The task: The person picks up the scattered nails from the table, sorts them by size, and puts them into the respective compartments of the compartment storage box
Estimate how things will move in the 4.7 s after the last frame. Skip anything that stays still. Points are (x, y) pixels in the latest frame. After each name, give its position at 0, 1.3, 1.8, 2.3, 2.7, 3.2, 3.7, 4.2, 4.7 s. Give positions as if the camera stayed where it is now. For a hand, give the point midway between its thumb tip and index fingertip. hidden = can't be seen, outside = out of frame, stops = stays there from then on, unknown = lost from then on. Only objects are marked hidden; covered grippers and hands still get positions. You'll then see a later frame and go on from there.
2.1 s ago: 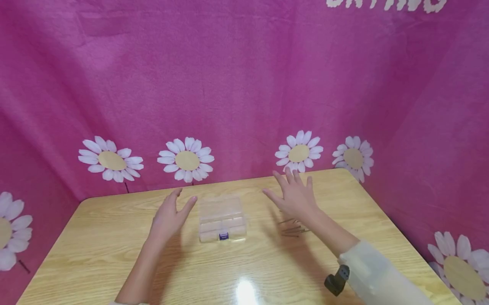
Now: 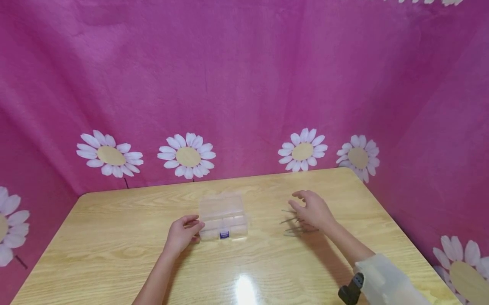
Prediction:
long silver nail: (287, 220) (287, 220) (287, 220) (287, 220) (287, 220) (286, 219) (285, 215) (278, 210) (269, 208)
right hand: (291, 196) (294, 204) (292, 210) (290, 214) (290, 216) (290, 216) (288, 212) (282, 208) (274, 206)

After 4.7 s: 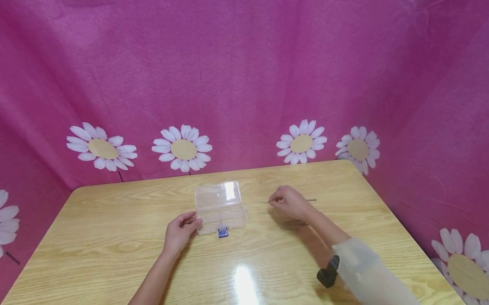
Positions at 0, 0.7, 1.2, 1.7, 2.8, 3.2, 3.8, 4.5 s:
long silver nail: (267, 202) (250, 201) (237, 203) (228, 205) (209, 213) (207, 214) (207, 214) (210, 220)
right hand: (272, 201) (255, 199) (243, 201) (235, 202) (216, 210) stops

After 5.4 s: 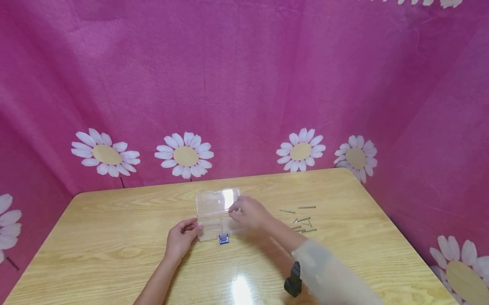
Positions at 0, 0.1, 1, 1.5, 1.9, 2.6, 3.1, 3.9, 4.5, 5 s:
long silver nail: (306, 208) (306, 208) (306, 208) (306, 208) (306, 208) (306, 208) (307, 208) (308, 207) (298, 205) (284, 205)
right hand: (234, 211) (236, 210) (267, 206) (284, 205) (295, 205) (305, 206) (308, 206) (308, 206) (299, 202) (286, 202)

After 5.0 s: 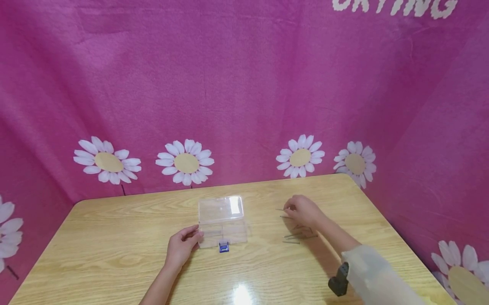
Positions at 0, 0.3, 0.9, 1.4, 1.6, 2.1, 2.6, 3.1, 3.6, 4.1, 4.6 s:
long silver nail: (284, 210) (278, 210) (265, 210) (255, 211) (252, 211) (243, 213) (236, 214) (227, 217) (218, 219) (214, 222) (209, 225)
right hand: (286, 207) (281, 207) (268, 208) (259, 208) (256, 208) (248, 210) (242, 211) (233, 214) (224, 217) (221, 218) (216, 222)

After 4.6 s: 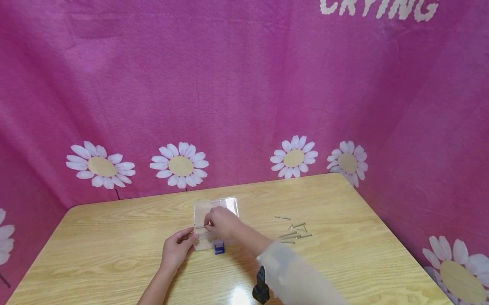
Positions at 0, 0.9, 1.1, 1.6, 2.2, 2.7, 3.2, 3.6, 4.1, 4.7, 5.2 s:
right hand: (211, 224) (209, 225) (211, 222) (226, 218) (246, 220) (265, 223) (278, 227) (287, 228) stops

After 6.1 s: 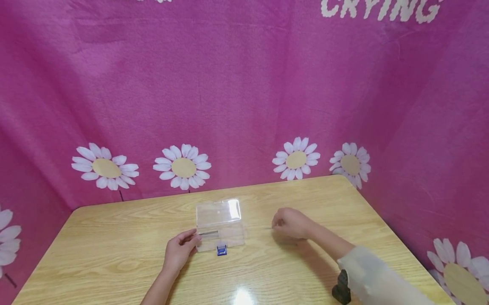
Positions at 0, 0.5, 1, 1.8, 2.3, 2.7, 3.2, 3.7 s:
long silver nail: (271, 228) (261, 225) (247, 226) (227, 229) (217, 229) (212, 230) (208, 230) (208, 231)
right hand: (275, 224) (265, 220) (252, 222) (233, 226) (223, 226) (220, 227) (216, 227) (216, 228)

